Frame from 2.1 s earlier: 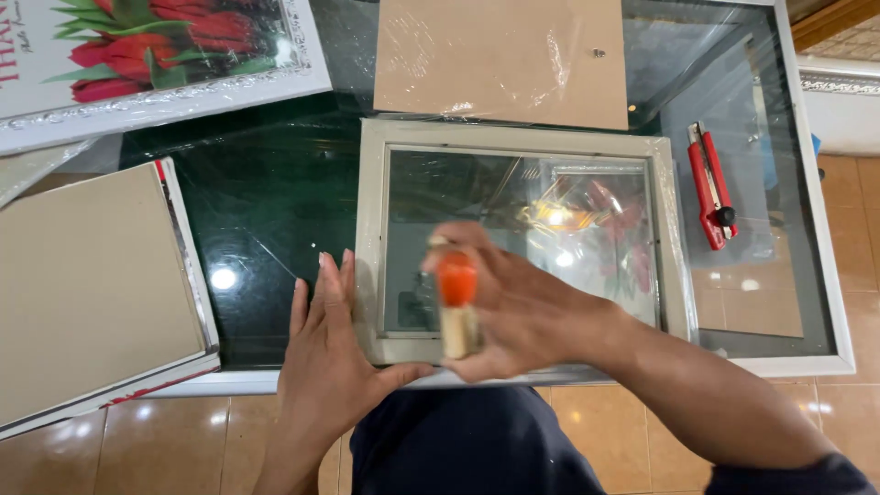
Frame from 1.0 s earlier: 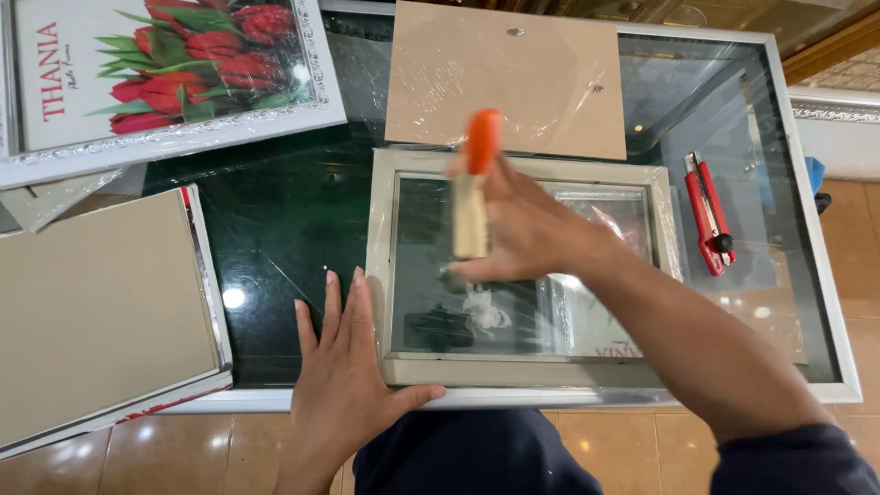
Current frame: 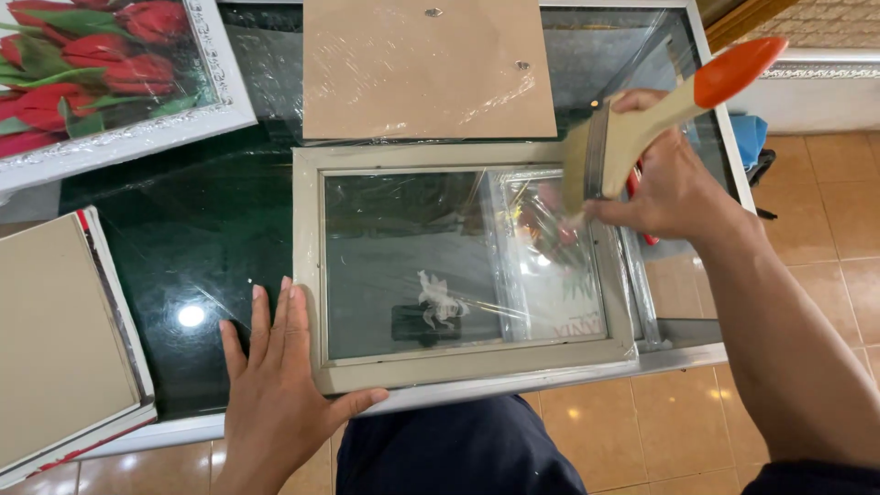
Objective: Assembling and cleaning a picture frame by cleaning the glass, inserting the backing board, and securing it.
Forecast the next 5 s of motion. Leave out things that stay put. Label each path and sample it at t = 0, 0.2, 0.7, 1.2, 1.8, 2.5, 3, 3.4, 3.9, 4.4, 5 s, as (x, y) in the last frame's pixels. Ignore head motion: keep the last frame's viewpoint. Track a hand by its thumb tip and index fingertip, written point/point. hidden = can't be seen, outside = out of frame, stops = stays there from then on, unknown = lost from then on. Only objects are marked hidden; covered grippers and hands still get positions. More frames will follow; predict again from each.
wide paintbrush with orange-tipped handle: (646, 127) (673, 292) (358, 112) (401, 278) (327, 152) (443, 290) (488, 287) (557, 273) (583, 322) (518, 325) (727, 260)
left hand: (388, 395)/(294, 286) (384, 393)/(291, 286) (380, 394)/(263, 283) (365, 436)/(283, 270) (383, 387)/(260, 296) (417, 446)/(397, 389) (475, 477)/(465, 392) (513, 476)/(502, 387) (520, 472)/(521, 381) (382, 390)/(299, 288) (381, 396)/(280, 290)
right hand: (594, 221)/(620, 124) (628, 365)/(620, 292) (343, 223)/(333, 105) (401, 403)/(343, 251) (340, 171)/(323, 140) (444, 307)/(422, 288) (488, 287)/(460, 261) (567, 246)/(539, 224) (586, 336)/(562, 297) (497, 336)/(494, 307) (700, 256)/(692, 242)

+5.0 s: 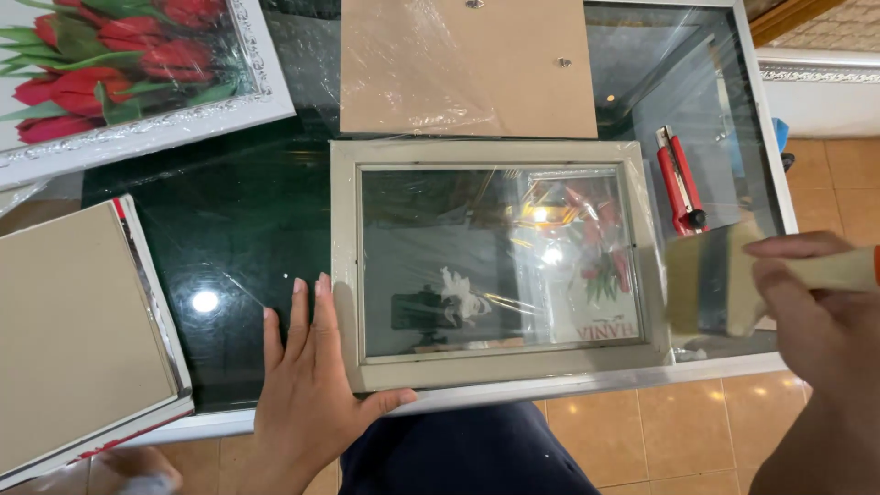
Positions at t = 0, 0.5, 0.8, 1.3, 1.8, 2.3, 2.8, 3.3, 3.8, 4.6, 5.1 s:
wide paintbrush with orange-tipped handle: (777, 272) (361, 206) (732, 153) (641, 255) (581, 287) (537, 345) (470, 288) (403, 207) (433, 142) (517, 287) (587, 194)
left hand: (414, 398)/(315, 287) (421, 393)/(325, 284) (410, 391)/(327, 285) (564, 485)/(551, 388) (554, 484)/(542, 388) (545, 479)/(530, 384) (522, 474)/(505, 371) (503, 474)/(481, 374) (512, 471)/(490, 372) (537, 473)/(526, 374) (556, 483)/(555, 379)
right hand: (747, 267)/(738, 252) (356, 213)/(350, 192) (716, 146)/(703, 134) (642, 253)/(614, 227) (594, 277)/(564, 252) (539, 319)/(503, 296) (485, 312)/(450, 297) (416, 259)/(384, 243) (426, 192)/(401, 169) (526, 312)/(494, 296) (582, 235)/(555, 224)

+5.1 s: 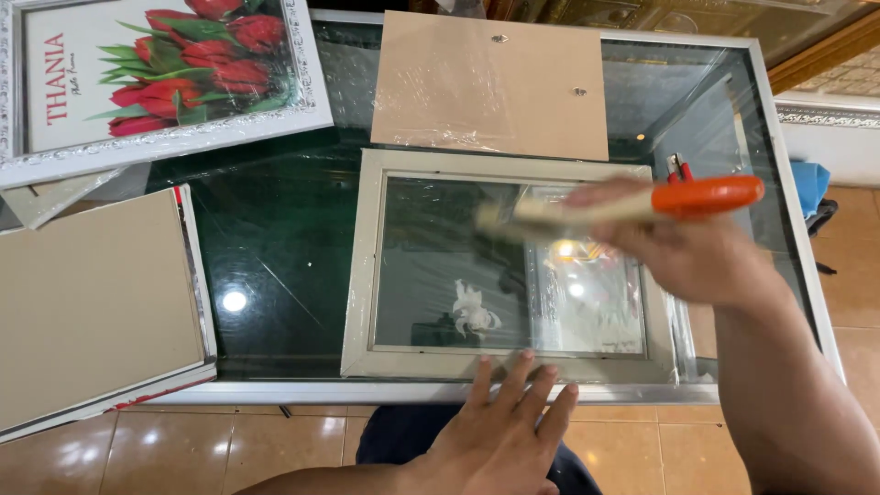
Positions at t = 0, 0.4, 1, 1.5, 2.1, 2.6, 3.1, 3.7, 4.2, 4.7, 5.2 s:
wide paintbrush with orange-tipped handle: (598, 212) (658, 332) (588, 208) (572, 124) (479, 249) (414, 294) (448, 253) (497, 242) (531, 273) (585, 212) (702, 182)
left hand: (557, 494)/(562, 391) (574, 494)/(591, 399) outside/(584, 389) (558, 490)/(556, 378) (538, 492)/(521, 370) (529, 487)/(511, 369) (530, 483)/(503, 367) (534, 491)/(518, 374) outside/(536, 377) outside/(544, 376) outside/(555, 384)
right hand: (592, 249)/(568, 238) (666, 337)/(622, 340) (594, 227)/(565, 219) (554, 173)/(536, 157) (486, 241)/(463, 220) (408, 276)/(384, 262) (452, 263)/(431, 247) (503, 253)/(484, 239) (538, 262)/(518, 243) (587, 224)/(575, 199) (672, 199)/(661, 177)

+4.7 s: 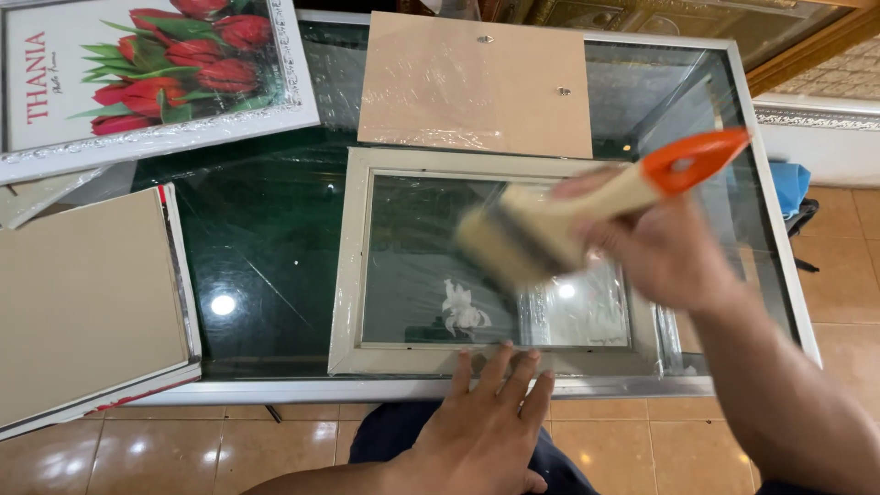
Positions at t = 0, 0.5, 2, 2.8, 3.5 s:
wide paintbrush with orange-tipped handle: (577, 208) (691, 178) (544, 196) (384, 176) (844, 273)
left hand: (539, 489)/(537, 371) (548, 492)/(548, 379) (411, 383)/(316, 249) (417, 380)/(346, 261) (410, 376)/(346, 271)
right hand: (579, 219)/(568, 195) (662, 195)/(652, 173) (535, 193)/(532, 183) (389, 205)/(373, 170) (830, 243)/(840, 267)

